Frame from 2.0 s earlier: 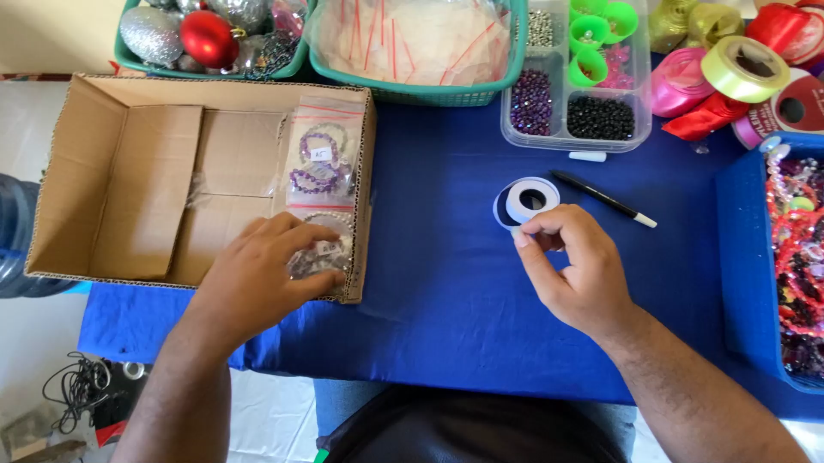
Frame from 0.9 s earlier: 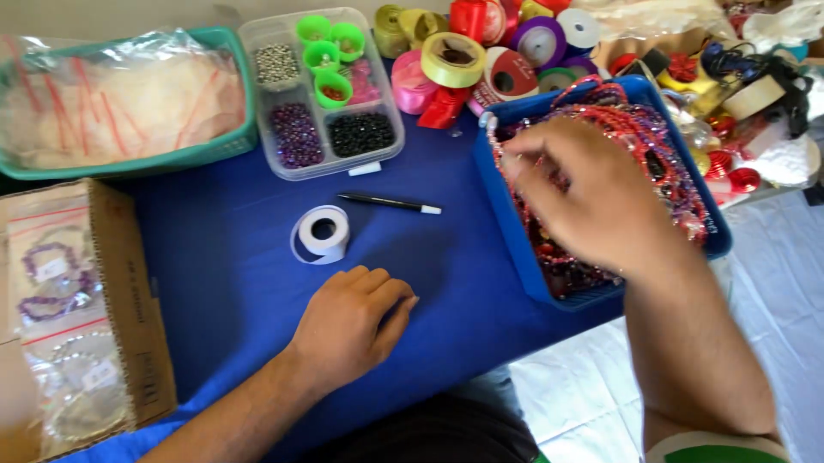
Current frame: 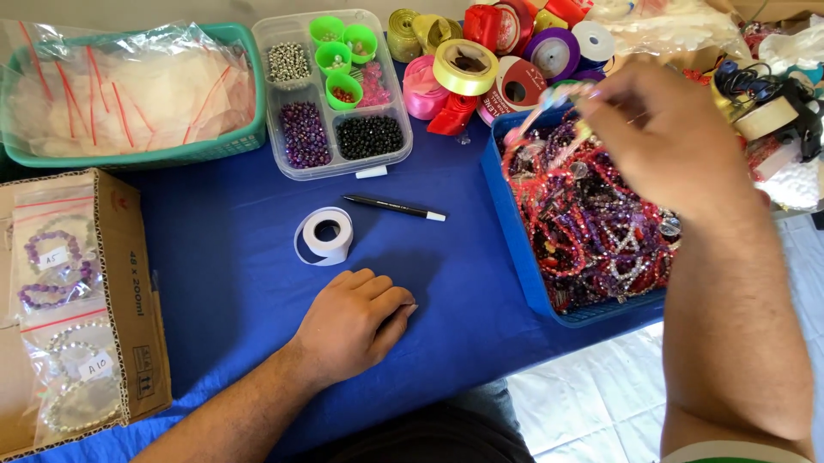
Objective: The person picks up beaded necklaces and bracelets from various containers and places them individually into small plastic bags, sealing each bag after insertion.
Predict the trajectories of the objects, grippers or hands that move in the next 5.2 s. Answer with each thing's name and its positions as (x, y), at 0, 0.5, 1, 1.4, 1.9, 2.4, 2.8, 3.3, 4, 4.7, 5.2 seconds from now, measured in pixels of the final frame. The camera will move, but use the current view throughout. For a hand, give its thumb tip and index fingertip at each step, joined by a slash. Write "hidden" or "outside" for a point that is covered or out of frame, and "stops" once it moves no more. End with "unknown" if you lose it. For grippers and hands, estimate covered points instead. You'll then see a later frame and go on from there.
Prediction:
pink bracelet with large pastel beads: (551, 126) (539, 142) (315, 303) (303, 300) (303, 307) (287, 312) (281, 317) stops
small clear zip bag with red seal: hidden hidden hidden hidden hidden hidden hidden (172, 37) (272, 278) (224, 265) (209, 274)
white label tape roll: (326, 233) (326, 233) (326, 233) (326, 233) (326, 233) (317, 241) (322, 226) (322, 226) (322, 226) (305, 213) (292, 210)
left hand: (409, 314)/(405, 307) (404, 301)/(402, 273) (293, 311)/(301, 295) (278, 314)/(289, 294) (251, 325)/(247, 303) (277, 302)/(261, 281) (260, 285)/(247, 268) (243, 273)/(247, 254) (242, 275)/(237, 260) (216, 290)/(155, 284) (207, 292)/(117, 290)
right hand: (588, 109)/(604, 104) (593, 129)/(596, 111) (313, 285)/(314, 275) (304, 288)/(314, 270) (318, 285)/(325, 272) (281, 243)/(288, 232) (208, 90)/(229, 83) (193, 52)/(214, 46) (324, 278)/(323, 271) (316, 265)/(321, 254) (308, 288)/(310, 267)

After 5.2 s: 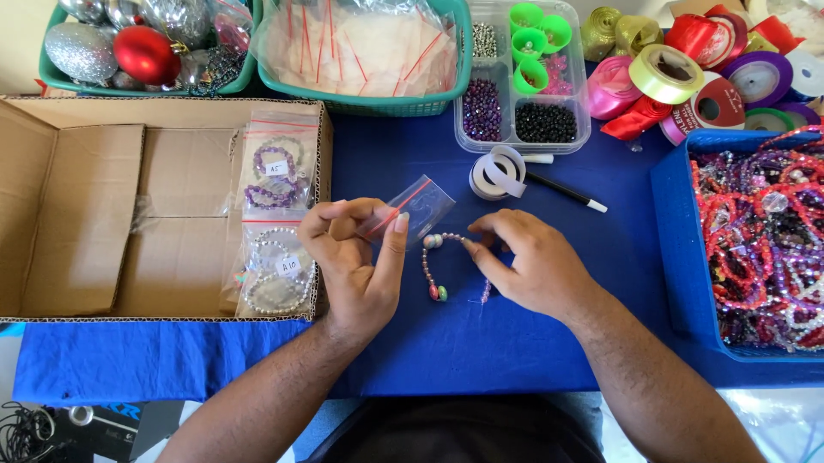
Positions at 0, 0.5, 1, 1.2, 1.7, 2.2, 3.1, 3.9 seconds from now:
pink bracelet with large pastel beads: (455, 262) (455, 262) (455, 262) (455, 262) (455, 262) (455, 262) (461, 269) (502, 194)
small clear zip bag with red seal: (412, 211) (419, 233) (446, 272) (440, 276) (446, 269) (442, 268) (433, 254) (444, 261)
left hand: (400, 227)/(347, 204) (412, 232)/(363, 194) (442, 255)/(420, 203) (437, 248)/(421, 203) (432, 234)/(438, 206) (439, 242)/(445, 221) (434, 233)/(419, 199) (435, 240)/(422, 191)
right hand: (472, 249)/(477, 230) (467, 256)/(474, 243) (469, 245)/(458, 238) (462, 239)/(463, 250) (461, 239)/(485, 258) (469, 254)/(472, 247) (472, 232)/(473, 222) (518, 191)/(520, 181)

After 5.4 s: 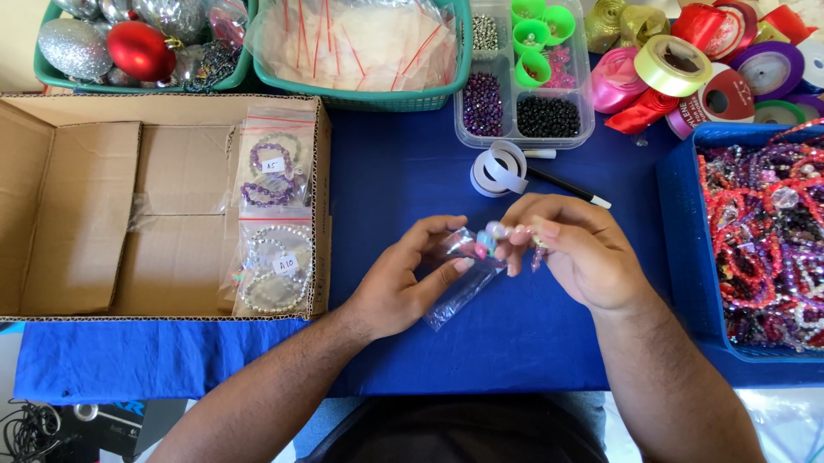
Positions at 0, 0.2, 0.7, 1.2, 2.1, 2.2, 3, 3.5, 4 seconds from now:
pink bracelet with large pastel beads: (505, 242) (509, 240) (508, 229) (496, 232) (477, 259) (476, 260) (474, 257) (469, 262) (463, 279)
small clear zip bag with red seal: (461, 280) (468, 285) (471, 284) (458, 300) (463, 285) (463, 286) (462, 292) stops
left hand: (463, 269)/(462, 221) (463, 269)/(467, 235) (460, 269)/(467, 239) (469, 286)/(468, 235) (466, 286)/(465, 232) (466, 287)/(466, 231) (462, 279)/(470, 238) stops
right hand: (542, 227)/(519, 238) (549, 219)/(528, 239) (551, 197)/(521, 204) (538, 203)/(513, 211) (510, 248)/(511, 257) (503, 253)/(508, 257) (494, 259)/(491, 229) (513, 252)/(502, 230) (497, 262)/(476, 240)

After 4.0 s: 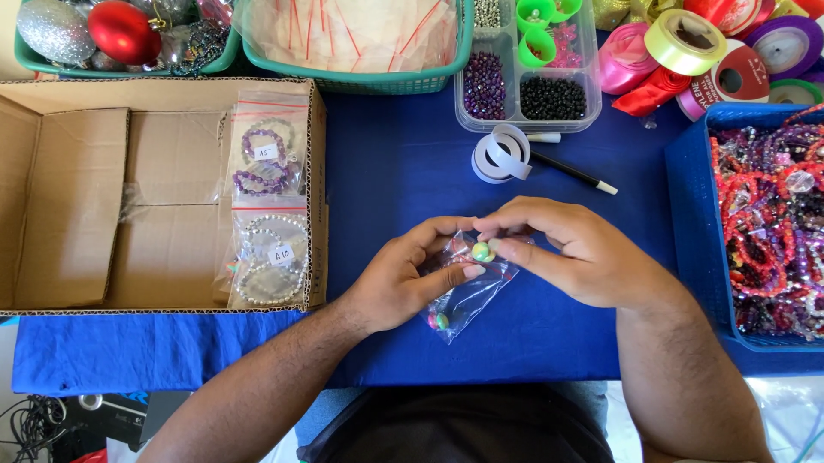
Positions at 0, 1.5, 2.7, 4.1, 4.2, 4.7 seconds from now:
pink bracelet with large pastel beads: (465, 271) (451, 285) (447, 279) (445, 273) (446, 273) (452, 265)
small clear zip bag with red seal: (467, 286) (460, 277) (453, 270) (445, 260) (446, 260) (451, 252)
left hand: (469, 272)/(477, 225) (463, 260)/(464, 213) (447, 235)/(455, 235) (444, 228)/(444, 226) (445, 230)/(448, 224) (435, 220)/(446, 224)
right hand: (500, 254)/(479, 230) (490, 247)/(465, 235) (486, 261)/(476, 254) (470, 235)/(473, 237) (472, 237)/(473, 236) (485, 221)/(480, 222)

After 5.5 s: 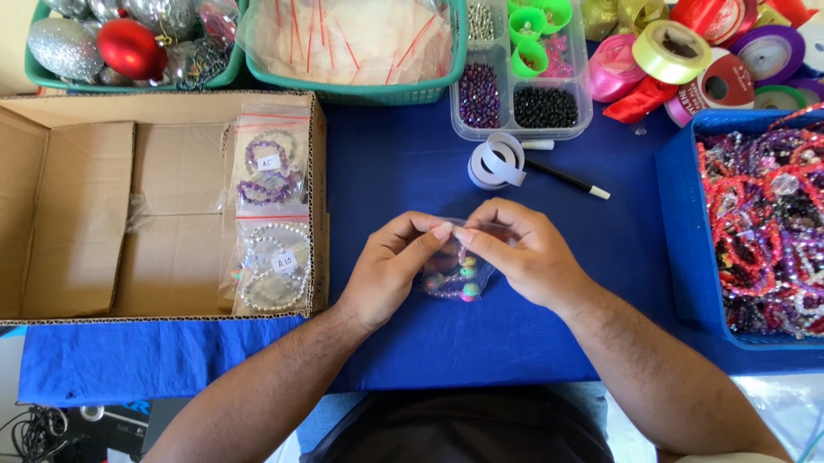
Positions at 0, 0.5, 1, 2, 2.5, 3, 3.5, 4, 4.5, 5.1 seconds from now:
small clear zip bag with red seal: (455, 261) (455, 263) (450, 259) (447, 253) (448, 263) (441, 263) (436, 264) (439, 263) (444, 259) (450, 250)
left hand: (438, 232)/(452, 231) (440, 235)/(442, 239) (433, 227)/(439, 228) (441, 230)/(446, 230) (452, 245)/(458, 239) (459, 264)/(444, 230) (456, 261)/(445, 235) (445, 241)/(448, 238) (441, 241)/(444, 241) (429, 227)/(437, 230)
right hand: (468, 235)/(465, 237) (467, 237)/(465, 241) (473, 230)/(471, 231) (479, 221)/(473, 225) (481, 225)/(474, 236) (479, 230)/(474, 243) (477, 237)/(467, 249) (477, 240)/(472, 242) (474, 238)/(480, 244) (475, 234)/(479, 239)

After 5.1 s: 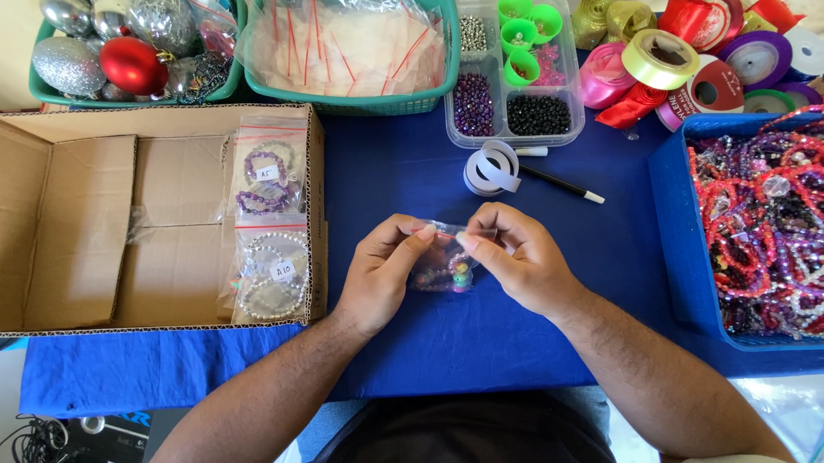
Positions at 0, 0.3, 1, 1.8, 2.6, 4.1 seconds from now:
pink bracelet with large pastel beads: (445, 268) (447, 274) (448, 278) (442, 262) (375, 184) (368, 177)
small clear zip bag with red seal: (445, 257) (446, 262) (450, 265) (442, 251) (374, 166) (370, 167)
left hand: (424, 235)/(433, 237) (430, 239)/(437, 240) (429, 236)/(448, 241) (414, 220)/(435, 228) (488, 322)/(454, 326) (489, 308)/(471, 294)
right hand: (470, 240)/(473, 246) (462, 244)/(469, 252) (459, 242)/(463, 245) (478, 235)/(489, 235) (375, 168)/(387, 153) (728, 199)/(720, 168)

